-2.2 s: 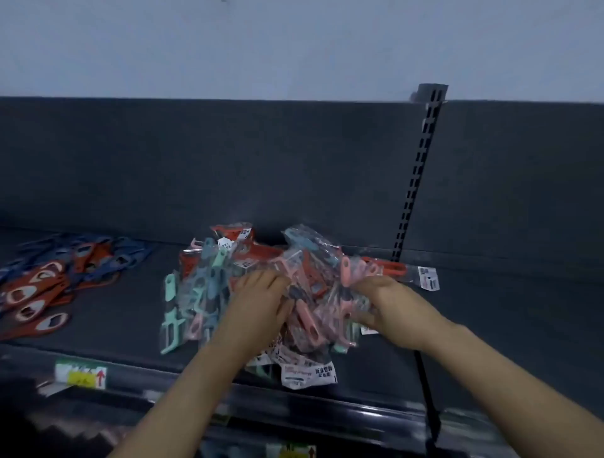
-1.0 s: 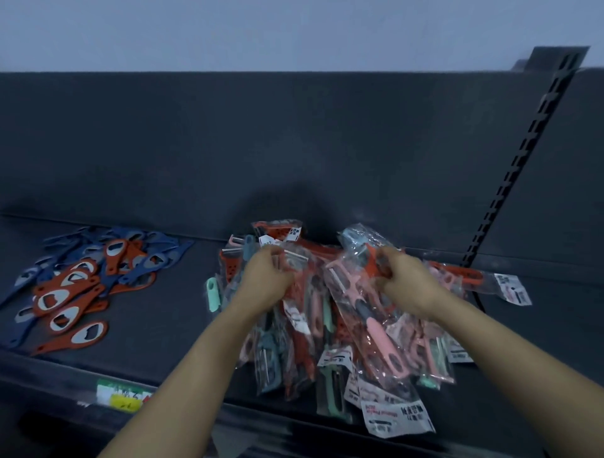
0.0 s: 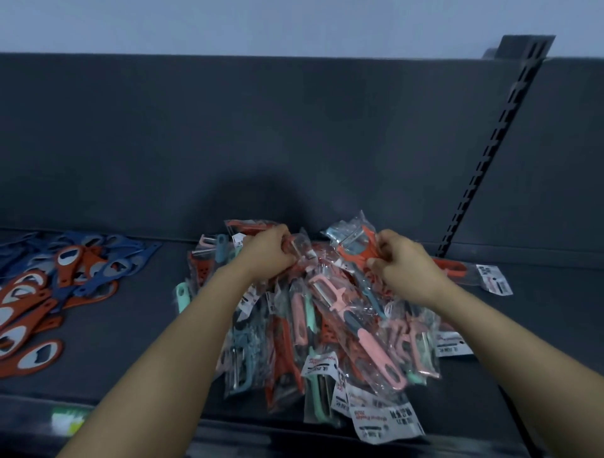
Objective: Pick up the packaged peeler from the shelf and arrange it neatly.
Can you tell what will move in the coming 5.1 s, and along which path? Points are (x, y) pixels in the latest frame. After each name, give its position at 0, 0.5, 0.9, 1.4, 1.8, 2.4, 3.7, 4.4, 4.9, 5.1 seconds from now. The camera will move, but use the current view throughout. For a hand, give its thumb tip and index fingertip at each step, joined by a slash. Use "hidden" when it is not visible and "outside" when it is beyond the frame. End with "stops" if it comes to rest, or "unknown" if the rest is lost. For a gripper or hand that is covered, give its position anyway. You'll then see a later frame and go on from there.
packaged red peeler: (359, 247) (379, 263) (342, 272) (387, 274) (437, 277) (447, 285) (284, 232) (248, 231) (281, 222) (286, 228)
packaged red peeler: (251, 228) (251, 228) (251, 228) (251, 228) (251, 228) (251, 228) (257, 230) (262, 222) stops
packaged red peeler: (282, 354) (282, 354) (272, 354) (281, 396) (283, 386) (300, 301) (194, 291) (192, 294) (201, 288) (197, 293)
packaged red peeler: (294, 250) (295, 256) (271, 296) (284, 329) (297, 318) (303, 244) (177, 250) (186, 241) (194, 246) (193, 244)
left hand: (294, 257)/(291, 248) (293, 269)/(271, 243) (285, 317)/(269, 331) (307, 367)/(269, 340) (310, 354)/(284, 330) (320, 272)/(315, 267) (197, 272)/(196, 267) (200, 267)/(197, 262) (211, 273)/(205, 269) (207, 270)/(203, 268)
right hand: (369, 258)/(379, 257) (386, 266)/(393, 268) (345, 276)/(363, 281) (388, 286)/(404, 292) (433, 274)/(444, 290) (447, 293)/(442, 294) (285, 229)/(291, 231) (263, 232)/(261, 224) (278, 217)/(283, 216) (284, 222)/(290, 221)

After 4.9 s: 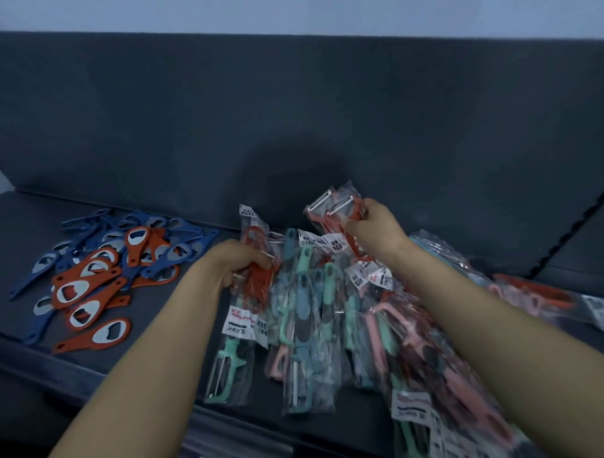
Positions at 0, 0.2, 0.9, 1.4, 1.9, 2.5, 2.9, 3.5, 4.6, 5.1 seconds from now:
packaged red peeler: (349, 225) (357, 233) (500, 273) outside outside outside outside outside hidden hidden
packaged red peeler: (326, 213) (328, 218) (423, 237) outside outside outside outside outside outside outside
packaged red peeler: hidden hidden (394, 270) outside outside outside outside outside outside outside
packaged red peeler: (257, 283) (253, 288) (353, 287) outside outside outside outside outside outside outside
packaged red peeler: (255, 240) (254, 238) (313, 225) outside outside outside outside outside outside outside
left hand: (269, 270)/(264, 265) (266, 266)/(262, 264) (352, 252)/(356, 245) outside outside outside outside outside outside outside
right hand: (345, 218)/(354, 219) (353, 226)/(362, 226) (456, 246)/(454, 245) outside outside outside outside outside outside outside

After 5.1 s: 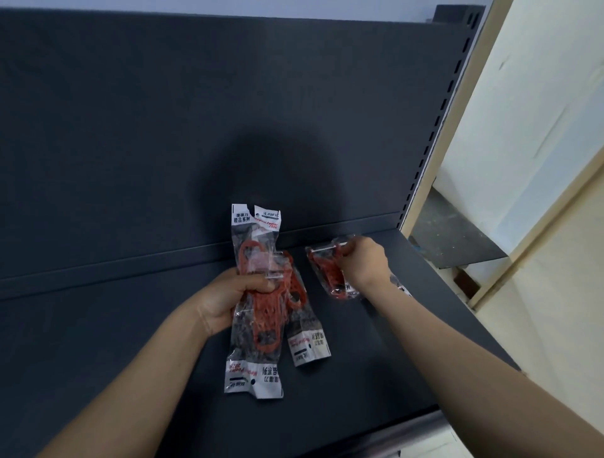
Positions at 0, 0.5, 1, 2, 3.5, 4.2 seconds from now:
packaged red peeler: hidden hidden hidden hidden (257, 267) (245, 265)
packaged red peeler: (265, 319) (256, 323) (267, 313) (229, 328) (200, 324) (197, 327)
packaged red peeler: (254, 255) (246, 259) (251, 249) (216, 265) (180, 267) (179, 268)
left hand: (273, 292)/(283, 280) (265, 294)/(276, 283) (275, 285)/(287, 271) (238, 297)/(247, 286) (208, 290)/(215, 277) (213, 293)/(222, 281)
right hand: (351, 258)/(347, 264) (347, 239)/(340, 247) (296, 275)/(299, 269) (311, 270)/(304, 277) (269, 259)/(266, 257) (264, 259)/(261, 254)

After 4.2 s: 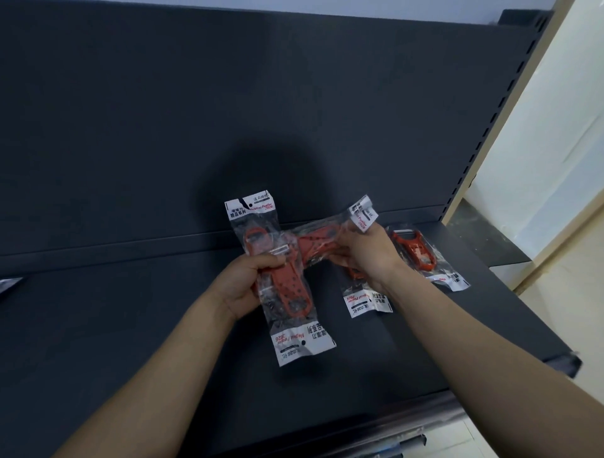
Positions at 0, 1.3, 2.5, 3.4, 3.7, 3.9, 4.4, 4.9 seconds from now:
packaged red peeler: (321, 240) (319, 275) (328, 285) (328, 285) (328, 285) (328, 285) (328, 285) (333, 270)
packaged red peeler: (289, 288) (279, 299) (384, 258) (434, 246) (438, 254) stops
packaged red peeler: (259, 241) (262, 243) (340, 240) (382, 230) (402, 231) (409, 242) (408, 242) (400, 249)
left hand: (289, 264)/(295, 255) (281, 276)/(285, 265) (335, 240)/(343, 242) (366, 237)/(360, 233) (384, 245)/(377, 235) (393, 242)/(387, 230) (363, 224)/(370, 221) (339, 242)/(340, 240)
right hand: (332, 237)/(329, 232) (331, 255)/(335, 259) (378, 222)/(375, 226) (409, 219)/(429, 230) (407, 186)/(403, 185) (391, 230)/(382, 224) (409, 235)/(421, 240) (409, 242)/(404, 242)

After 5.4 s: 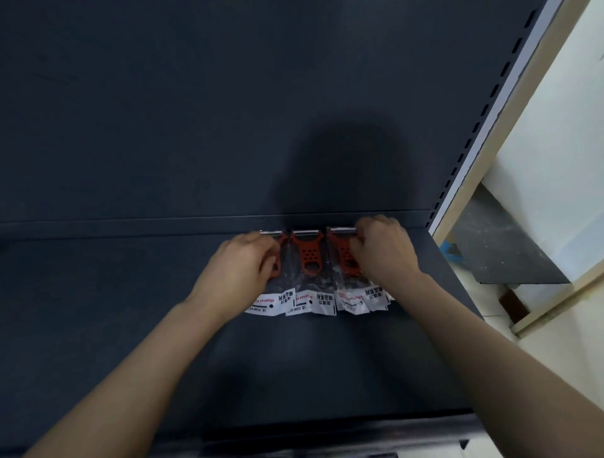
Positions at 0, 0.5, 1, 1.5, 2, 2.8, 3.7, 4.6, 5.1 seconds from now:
packaged red peeler: (273, 267) (259, 257) stops
left hand: (271, 255)/(277, 250) (97, 304)/(109, 284) outside outside outside outside outside outside outside
right hand: (358, 234)/(360, 233) (169, 291)/(185, 269) outside outside outside outside outside outside outside

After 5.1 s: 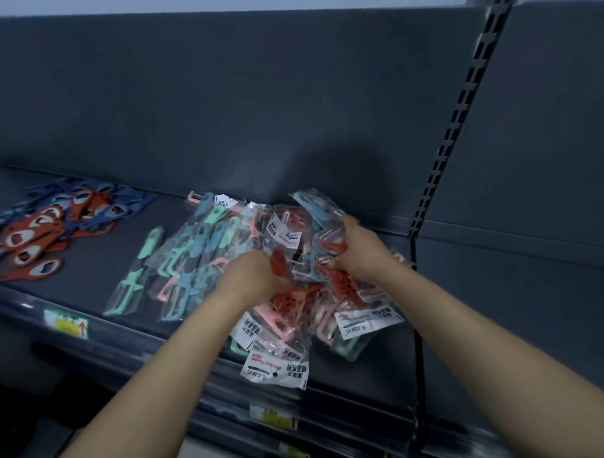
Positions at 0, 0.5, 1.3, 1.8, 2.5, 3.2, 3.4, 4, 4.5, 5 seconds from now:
bunch of packaged red peelers: (285, 264) (292, 273) (306, 271) (284, 239) (319, 216) outside outside outside outside outside
packaged red peeler: (343, 285) (343, 296) (364, 293) (358, 291) (379, 268) outside outside outside outside outside
packaged red peeler: (334, 246) (336, 246) (373, 240) (375, 232) (431, 224) outside outside outside outside outside
left hand: (291, 283)/(271, 284) (299, 307)/(284, 289) (318, 305)/(301, 283) (295, 254)/(288, 242) (334, 217)/(331, 215) outside outside outside outside outside
right hand: (327, 264)/(339, 214) (322, 270)/(336, 211) (350, 265)/(386, 213) (351, 259)/(377, 215) (391, 239)/(430, 201) outside outside outside outside outside

